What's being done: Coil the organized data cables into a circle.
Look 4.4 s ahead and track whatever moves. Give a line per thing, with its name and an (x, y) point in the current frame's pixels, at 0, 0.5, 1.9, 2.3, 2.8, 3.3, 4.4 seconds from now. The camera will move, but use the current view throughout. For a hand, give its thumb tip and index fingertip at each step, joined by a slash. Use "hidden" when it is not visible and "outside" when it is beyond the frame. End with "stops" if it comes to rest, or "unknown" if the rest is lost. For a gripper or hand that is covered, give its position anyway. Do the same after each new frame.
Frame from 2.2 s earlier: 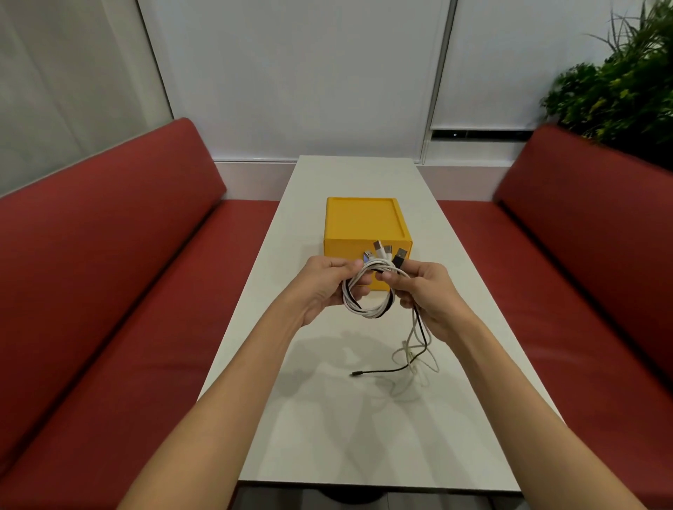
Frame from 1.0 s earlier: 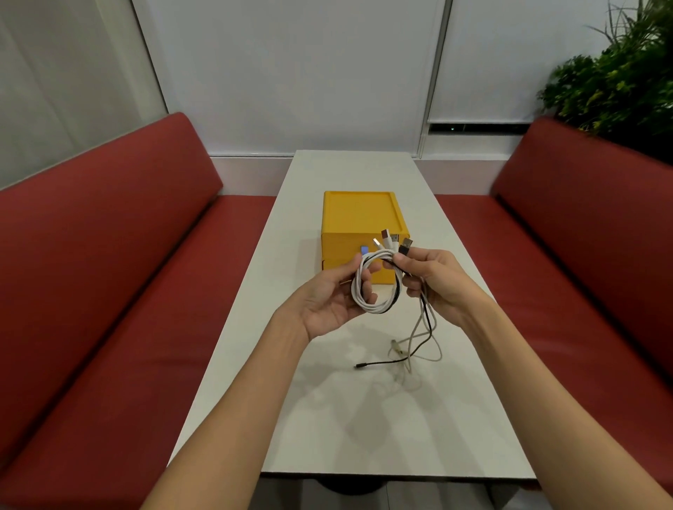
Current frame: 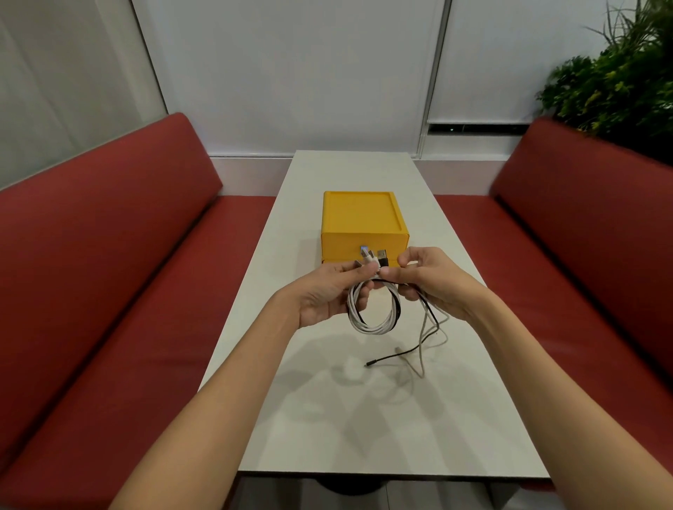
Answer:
bundle of white and black data cables: (374, 303) (367, 283) (366, 270) (369, 272) (371, 276) (371, 278) (359, 267)
left hand: (379, 264)/(382, 276) (367, 250)/(364, 255) (359, 237)/(361, 240) (361, 242)/(364, 245) (364, 244)/(362, 255) (366, 248)/(366, 257) (345, 244)/(346, 253)
right hand: (380, 273)/(402, 265) (380, 267)/(379, 251) (391, 278)/(399, 285) (395, 270)/(392, 272) (378, 290)/(377, 282) (379, 294)/(374, 281) (374, 266)/(375, 273)

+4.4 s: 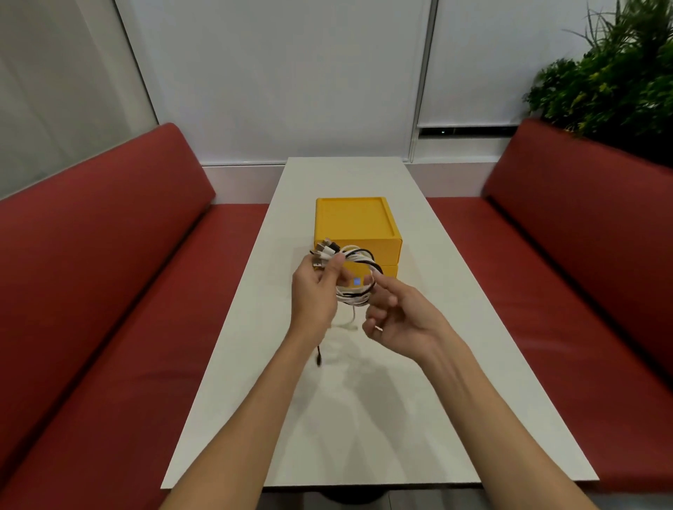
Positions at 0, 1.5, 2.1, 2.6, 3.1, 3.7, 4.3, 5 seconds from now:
bundle of white and black data cables: (352, 276) (357, 281) (361, 286) (357, 280) (357, 289) (350, 272) (367, 281) (372, 292)
left hand: (337, 252)/(339, 261) (346, 293)/(340, 266) (356, 262)/(360, 281) (352, 243)/(361, 268) (366, 253)/(370, 272) (346, 238)/(352, 252) (359, 251)/(367, 263) (359, 263)/(355, 280)
right hand: (367, 274)/(368, 281) (373, 265)/(362, 271) (361, 262)/(357, 270) (366, 257)/(361, 258) (370, 260)/(376, 263) (385, 281)/(393, 287) (390, 278)/(380, 283) (382, 291)/(383, 275)

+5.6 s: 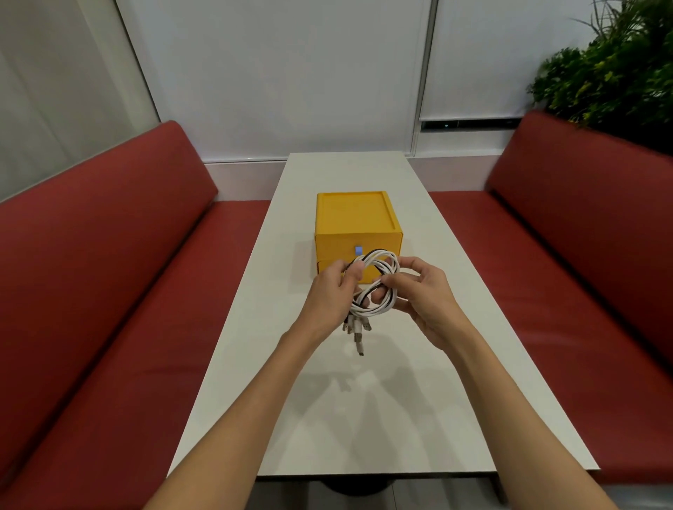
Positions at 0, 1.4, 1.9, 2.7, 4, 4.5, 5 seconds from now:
bundle of white and black data cables: (372, 285) (355, 279) (361, 288) (352, 287) (353, 276) (350, 295) (363, 285)
left hand: (361, 257)/(360, 278) (338, 248)/(342, 269) (346, 263)/(358, 289) (323, 259)/(350, 274) (332, 244)/(342, 259) (354, 266)/(363, 265) (356, 255)/(361, 250)
right hand: (384, 280)/(383, 265) (376, 291)/(374, 300) (373, 285)/(369, 294) (372, 294)/(360, 300) (379, 259)/(359, 267) (368, 273)/(369, 280) (359, 291)/(360, 285)

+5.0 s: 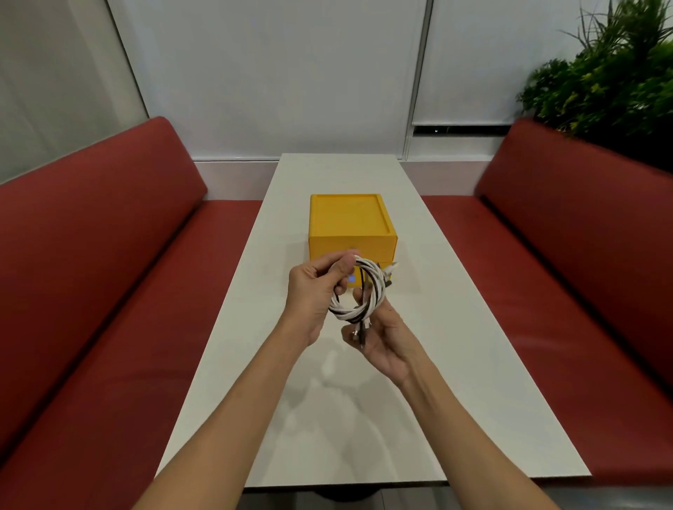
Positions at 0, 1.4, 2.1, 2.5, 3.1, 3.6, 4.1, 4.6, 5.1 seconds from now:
bundle of white and black data cables: (359, 290) (356, 330) (356, 333) (351, 337) (354, 336) (364, 330) (367, 336) stops
left hand: (352, 259)/(358, 254) (348, 303)/(357, 314) (348, 303)/(362, 312) (344, 305)/(354, 321) (342, 312)/(353, 324) (349, 311)/(361, 317) (349, 320)/(362, 318) (344, 317)/(361, 312) (353, 316)/(364, 321)
right hand: (355, 296)/(356, 290) (372, 320)/(372, 305) (362, 298)/(363, 293) (363, 320)/(358, 297) (364, 316)/(365, 304) (372, 315)/(351, 293) (382, 328)/(343, 315) (367, 325)/(345, 312) (360, 332)/(353, 323)

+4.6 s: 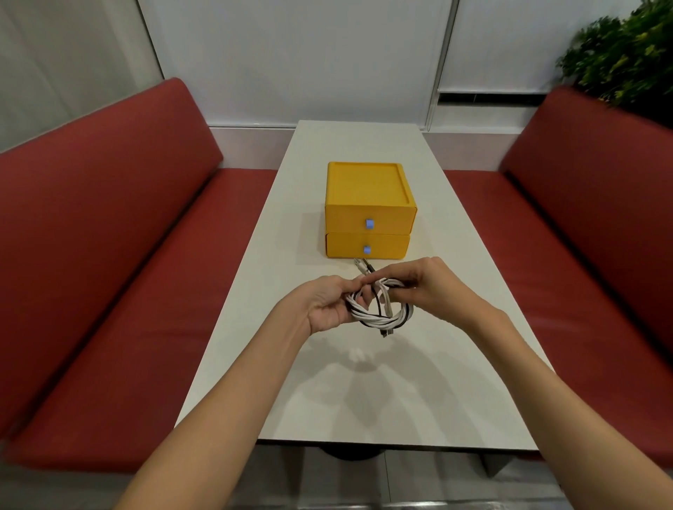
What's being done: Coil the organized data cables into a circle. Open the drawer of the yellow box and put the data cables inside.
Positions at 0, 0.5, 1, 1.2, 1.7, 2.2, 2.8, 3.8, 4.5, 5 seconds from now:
bundle of white and black data cables: (380, 303) (381, 306) (377, 289) (379, 290) (383, 306) (388, 307) (428, 326) (451, 340) stops
left hand: (360, 286)/(377, 281) (369, 285)/(380, 290) (361, 269)/(373, 270) (371, 265)/(383, 271) (380, 288)/(382, 286) (383, 289)/(385, 279) (426, 315)/(412, 306) (438, 315)/(417, 311) (394, 264)/(393, 265) (370, 241)/(375, 254)
right hand: (383, 294)/(361, 279) (375, 300)/(369, 291) (398, 256)/(391, 264) (393, 251)/(390, 262) (390, 267)/(390, 266) (392, 272)/(391, 285) (428, 293)/(431, 305) (447, 310)/(451, 320) (424, 223)/(411, 217) (397, 207)/(387, 197)

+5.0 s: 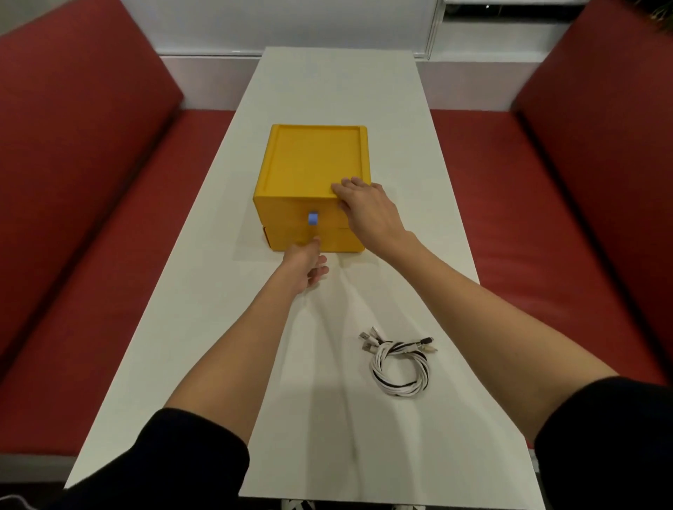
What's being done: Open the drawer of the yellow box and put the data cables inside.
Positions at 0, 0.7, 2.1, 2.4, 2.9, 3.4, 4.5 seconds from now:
bundle of white and black data cables: (400, 365) (400, 365) (407, 351) (353, 280) (317, 265) (314, 271) (313, 241)
yellow drawer with blue tab: (314, 239) (315, 272) (314, 283) (314, 283) (314, 283) (314, 283) (314, 257)
left hand: (317, 238)/(324, 253) (316, 292)/(321, 305) (396, 351)/(397, 337) (340, 276)/(342, 262) (306, 262)/(304, 252) (301, 270)/(294, 262) (301, 254)/(252, 226)
right hand: (348, 197)/(337, 181) (349, 201)/(336, 180) (415, 345)/(411, 332) (362, 276)/(364, 261) (326, 256)/(327, 245) (334, 260)/(327, 256) (354, 201)/(338, 179)

